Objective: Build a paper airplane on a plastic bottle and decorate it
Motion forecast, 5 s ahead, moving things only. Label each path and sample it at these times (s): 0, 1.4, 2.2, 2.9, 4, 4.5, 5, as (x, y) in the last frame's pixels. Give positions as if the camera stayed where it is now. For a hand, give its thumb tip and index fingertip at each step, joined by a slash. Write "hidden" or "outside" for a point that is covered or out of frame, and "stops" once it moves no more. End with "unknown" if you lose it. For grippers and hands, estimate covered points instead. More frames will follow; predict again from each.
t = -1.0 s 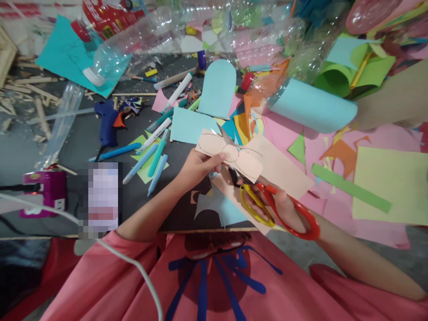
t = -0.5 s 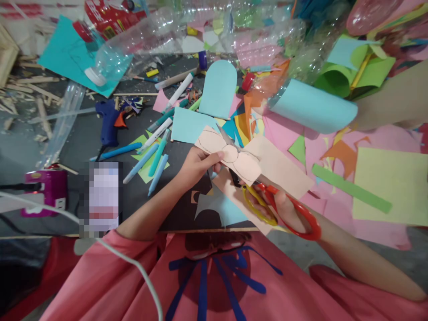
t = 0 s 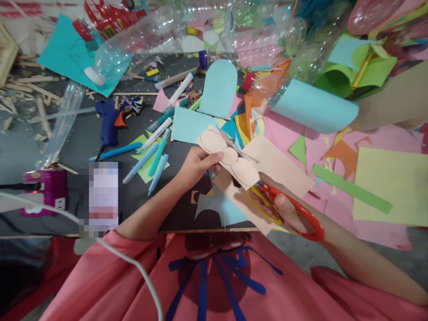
peach paper propeller cutout: (229, 156) (229, 170) (225, 171) (218, 170) (213, 155) (217, 173) (214, 146)
red and yellow handled scissors: (261, 187) (261, 189) (263, 189) (271, 188) (277, 148) stops
left hand: (232, 153)/(218, 171) (228, 156)/(221, 170) (223, 156)/(219, 168) (229, 154)/(216, 168) (216, 138)/(212, 154) (236, 164)/(212, 173) (208, 135)/(212, 146)
right hand: (280, 198)/(246, 193) (291, 199)/(245, 192) (281, 203)/(247, 192) (288, 205)/(254, 191) (286, 149)/(283, 144) (229, 155)/(231, 159) (234, 148)/(242, 154)

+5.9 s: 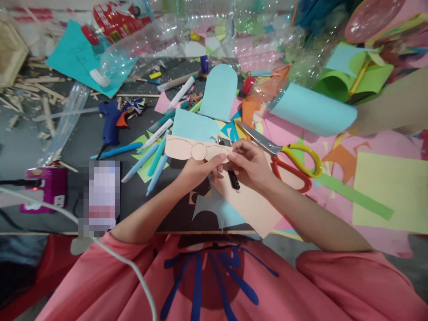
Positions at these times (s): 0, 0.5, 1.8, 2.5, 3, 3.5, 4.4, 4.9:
peach paper propeller cutout: (199, 152) (191, 147) (190, 152) (192, 152) (191, 150) (194, 141) (205, 133) (214, 141)
red and yellow handled scissors: (277, 151) (277, 151) (269, 199) (254, 198) (255, 197) (259, 200) (263, 198) (260, 195)
left hand: (238, 156)/(222, 169) (221, 150)/(219, 165) (224, 152)/(228, 166) (226, 153)/(228, 168) (225, 154)/(224, 169) (225, 155)/(224, 164) (220, 145)/(216, 158) (228, 153)/(221, 168)
right hand: (229, 151)/(234, 156) (234, 143)/(233, 156) (277, 215)/(256, 201) (261, 203)/(245, 198) (263, 205)/(245, 198) (263, 209)/(249, 201) (269, 208)/(261, 205) (274, 202)/(247, 197)

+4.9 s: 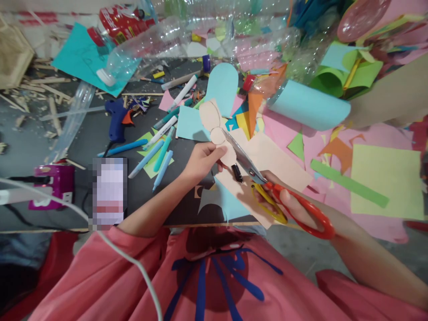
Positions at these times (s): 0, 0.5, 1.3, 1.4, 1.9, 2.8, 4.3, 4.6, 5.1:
left hand: (231, 147)/(225, 162) (230, 147)/(223, 161) (224, 145)/(219, 158) (220, 140)/(216, 154) (218, 139)/(213, 154) (230, 144)/(226, 160) (221, 142)/(211, 155) (218, 141)/(209, 155) (218, 139)/(218, 154)
right hand: (277, 189)/(250, 189) (277, 190)/(247, 186) (271, 194)/(248, 186) (271, 194)/(248, 186) (286, 191)/(248, 189) (273, 178)/(250, 187) (268, 192)/(252, 187) (267, 191)/(248, 184) (270, 193)/(247, 184)

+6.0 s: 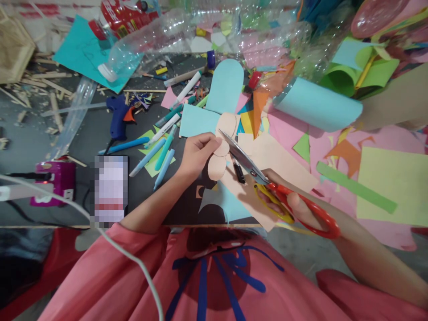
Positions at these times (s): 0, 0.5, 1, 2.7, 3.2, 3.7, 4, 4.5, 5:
peach paper propeller cutout: (222, 147) (224, 150) (224, 150) (235, 150) (235, 152) (237, 150) (236, 151) (230, 156) (235, 163)
left hand: (223, 139)/(218, 154) (227, 141)/(215, 157) (225, 142)/(216, 157) (236, 147)/(227, 162) (238, 147)/(227, 161) (239, 149)/(229, 163) (238, 148)/(228, 162) (230, 138)/(219, 154) (237, 143)/(221, 163)

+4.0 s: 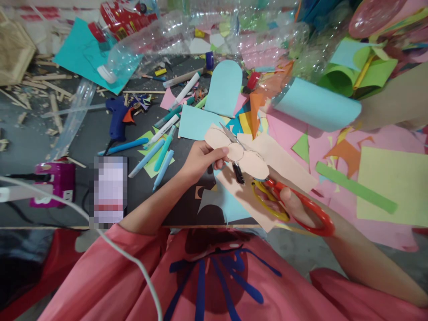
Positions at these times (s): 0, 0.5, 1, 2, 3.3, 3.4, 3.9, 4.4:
peach paper propeller cutout: (235, 152) (229, 156) (234, 164) (228, 165) (215, 166) (214, 166) (213, 165) (205, 142)
red and yellow handled scissors: (267, 182) (267, 182) (265, 182) (263, 181) (269, 182) (270, 183) (277, 179) (287, 153)
left hand: (236, 149)/(227, 162) (228, 139)/(218, 155) (236, 144)/(220, 164) (228, 142)/(217, 160) (222, 143)/(220, 161) (222, 143)/(221, 160) (221, 141)/(217, 157) (203, 128)/(205, 132)
right hand: (284, 192)/(254, 187) (277, 192)/(250, 186) (286, 196)/(251, 188) (274, 191)/(245, 183) (278, 196)/(254, 186) (279, 197)/(256, 186) (273, 190)/(261, 176) (288, 163)/(285, 151)

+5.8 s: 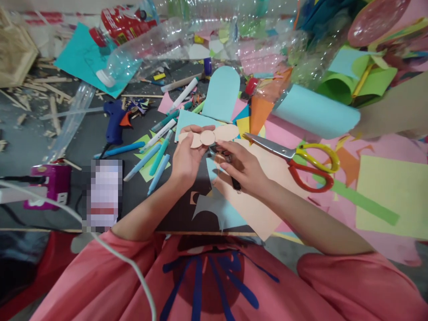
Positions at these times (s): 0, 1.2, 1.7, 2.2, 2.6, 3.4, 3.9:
peach paper propeller cutout: (207, 137) (220, 146) (219, 148) (220, 148) (221, 147) (222, 143) (222, 143)
blue hot glue gun: (116, 117) (116, 117) (116, 117) (116, 113) (125, 94) (175, 119) (177, 122)
left hand: (194, 131)/(198, 132) (207, 136)/(212, 130) (148, 108)/(147, 102) (144, 126)/(109, 121) (152, 126)/(122, 106) (177, 143)/(166, 129) (175, 140)/(170, 133)
right hand: (221, 166)/(213, 144) (226, 158)/(226, 139) (227, 158)/(224, 138) (227, 158)/(226, 141) (226, 157)/(227, 140) (228, 151)/(229, 137) (225, 152)/(228, 137)

